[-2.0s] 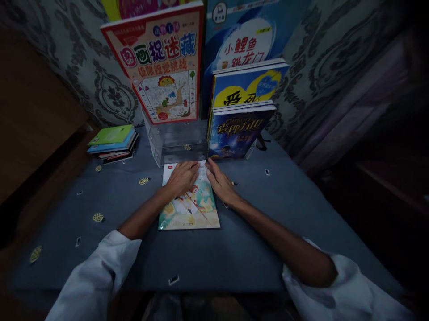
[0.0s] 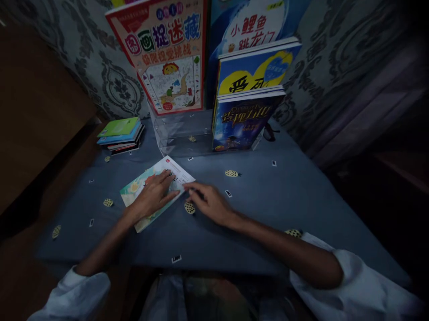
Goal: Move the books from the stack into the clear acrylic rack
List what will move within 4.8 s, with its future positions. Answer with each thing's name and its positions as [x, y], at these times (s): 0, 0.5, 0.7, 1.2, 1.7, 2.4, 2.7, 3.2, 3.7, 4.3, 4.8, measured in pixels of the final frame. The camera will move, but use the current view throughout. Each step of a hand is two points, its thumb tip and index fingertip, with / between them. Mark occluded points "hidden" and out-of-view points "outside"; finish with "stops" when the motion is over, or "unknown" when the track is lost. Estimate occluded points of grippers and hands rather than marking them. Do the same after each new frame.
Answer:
white and teal Journey to the West (西游记) book: [157, 192] [157, 188] [157, 188] [158, 187] [157, 191] [167, 188] stops
left hand: [177, 192]/[175, 176] [184, 190]/[184, 181] [184, 189]/[185, 182] [182, 186]/[184, 182] [167, 188]/[168, 182] [157, 189]/[149, 181] [163, 195]/[158, 184] [176, 220]/[183, 207] [172, 216]/[181, 207] [173, 214]/[184, 205] [186, 176]/[197, 167]
right hand: [189, 191]/[179, 186] [203, 173]/[194, 165] [204, 173]/[195, 165] [205, 174]/[194, 165] [196, 185]/[185, 179] [192, 172]/[184, 167] [192, 171]/[186, 167] [191, 176]/[186, 168] [183, 194]/[177, 187] [178, 222]/[176, 191] [178, 222]/[180, 179]

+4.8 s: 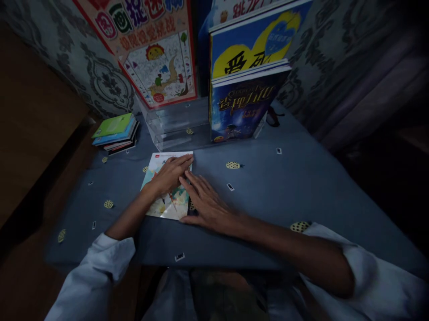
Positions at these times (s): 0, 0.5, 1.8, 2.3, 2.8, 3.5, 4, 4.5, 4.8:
white and teal Journey to the West (西游记) book: [168, 184] [168, 184] [185, 189] [187, 165] [193, 180] [158, 115] [127, 0] [144, 23] [143, 29]
left hand: [185, 172]/[195, 161] [176, 168]/[180, 157] [163, 174]/[163, 171] [136, 142]/[160, 148] [153, 164]/[165, 166] [136, 126]/[126, 102] [106, 39]/[78, 5] [121, 50]/[104, 28] [125, 51]/[105, 31]
right hand: [179, 220]/[177, 177] [179, 222]/[177, 184] [198, 186]/[202, 164] [228, 136]/[202, 142] [225, 163]/[208, 162] [200, 93]/[197, 103] outside outside/[178, 10] [179, 3]/[178, 15]

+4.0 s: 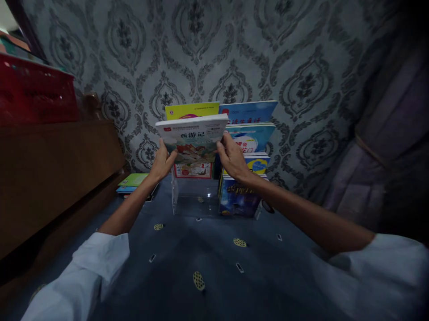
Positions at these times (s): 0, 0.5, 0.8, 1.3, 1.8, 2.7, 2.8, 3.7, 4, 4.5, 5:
white and teal Journey to the West (西游记) book: [194, 144] [195, 147] [193, 147] [194, 155] stops
left hand: [177, 150]/[170, 137] [180, 152]/[174, 142] [180, 152]/[174, 143] [173, 149]/[171, 133] [171, 150]/[175, 147] [171, 151]/[175, 151] [171, 151]/[175, 152] [171, 135]/[172, 131] [173, 131]/[175, 131] [174, 131]/[173, 133] [158, 134]/[160, 136]
right hand: [216, 142]/[212, 142] [213, 145]/[212, 147] [213, 145]/[211, 148] [216, 142]/[211, 131] [215, 141]/[210, 133] [203, 170]/[208, 160] [204, 172]/[208, 161] [203, 172]/[205, 163] [203, 172]/[205, 163] [202, 172]/[204, 164] [204, 184]/[204, 170]

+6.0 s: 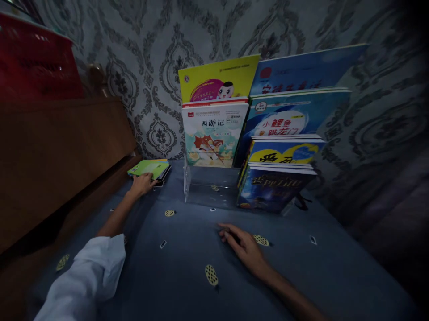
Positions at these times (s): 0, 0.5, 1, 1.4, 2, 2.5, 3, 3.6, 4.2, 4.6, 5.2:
lime-green book with a boy playing guitar on the front: [148, 168] [149, 169] [156, 206] [157, 207] [163, 228] [194, 252] [210, 256] [212, 257] [211, 259] [209, 258] [208, 253]
left hand: [157, 180]/[153, 179] [153, 180]/[152, 174] [136, 226]/[151, 214] [148, 197]/[145, 190] [162, 213]/[160, 200] [198, 239]/[194, 216] [191, 237]/[191, 221] [210, 233]/[217, 223] [220, 230]/[232, 224] [215, 227]/[227, 227] [224, 255]/[240, 253]
right hand: [224, 232]/[216, 226] [224, 233]/[215, 226] [225, 234]/[215, 228] [224, 235]/[215, 229] [225, 235]/[214, 229] [225, 239]/[213, 234] [227, 247]/[217, 237] [227, 247]/[217, 238] [228, 246]/[218, 235] [229, 231]/[218, 221] [230, 230]/[220, 218]

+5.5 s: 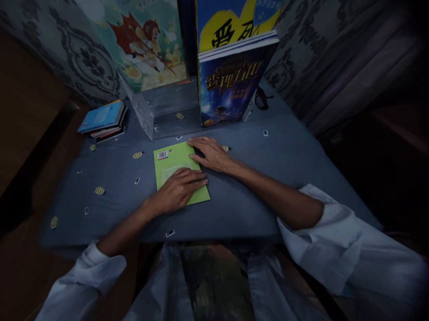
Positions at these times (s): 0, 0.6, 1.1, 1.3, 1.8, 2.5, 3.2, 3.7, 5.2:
lime-green book with a boy playing guitar on the front: [180, 171] [180, 173] [180, 173] [180, 173] [180, 173] [179, 183] [184, 201] [178, 198] [178, 171]
left hand: [196, 187]/[212, 184] [191, 201]/[215, 199] [152, 163]/[159, 154] [151, 175]/[163, 166] [154, 218]/[167, 207] [154, 233]/[168, 221] [164, 237]/[172, 220] [149, 231]/[158, 206] [156, 161]/[160, 154]
right hand: [191, 155]/[186, 144] [188, 163]/[184, 148] [188, 164]/[183, 149] [188, 164]/[184, 148] [189, 163]/[184, 150] [204, 239]/[186, 203] [211, 242]/[192, 236] [211, 238]/[194, 214] [195, 171]/[191, 167]

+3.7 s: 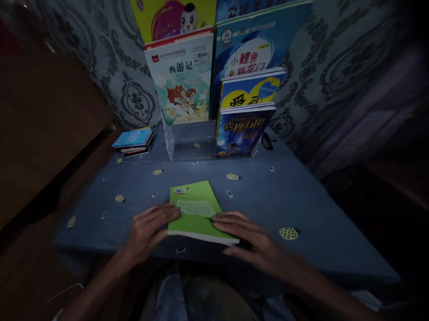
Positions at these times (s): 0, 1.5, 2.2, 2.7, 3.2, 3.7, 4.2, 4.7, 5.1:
lime-green book with a boy playing guitar on the front: [197, 210] [193, 190] stops
left hand: [173, 232]/[183, 212] [174, 178]/[178, 173] [177, 176]/[183, 171] [181, 175]/[190, 171] [185, 172]/[197, 174] [193, 173]/[200, 172] [197, 170]/[207, 167] [199, 178]/[210, 173] [199, 183]/[211, 180]
right hand: [225, 251]/[212, 224] [209, 192]/[205, 188] [210, 192]/[205, 188] [210, 193]/[205, 188] [209, 193]/[205, 188] [209, 193]/[205, 188] [209, 193]/[205, 189] [217, 188]/[209, 174] [219, 185]/[216, 166]

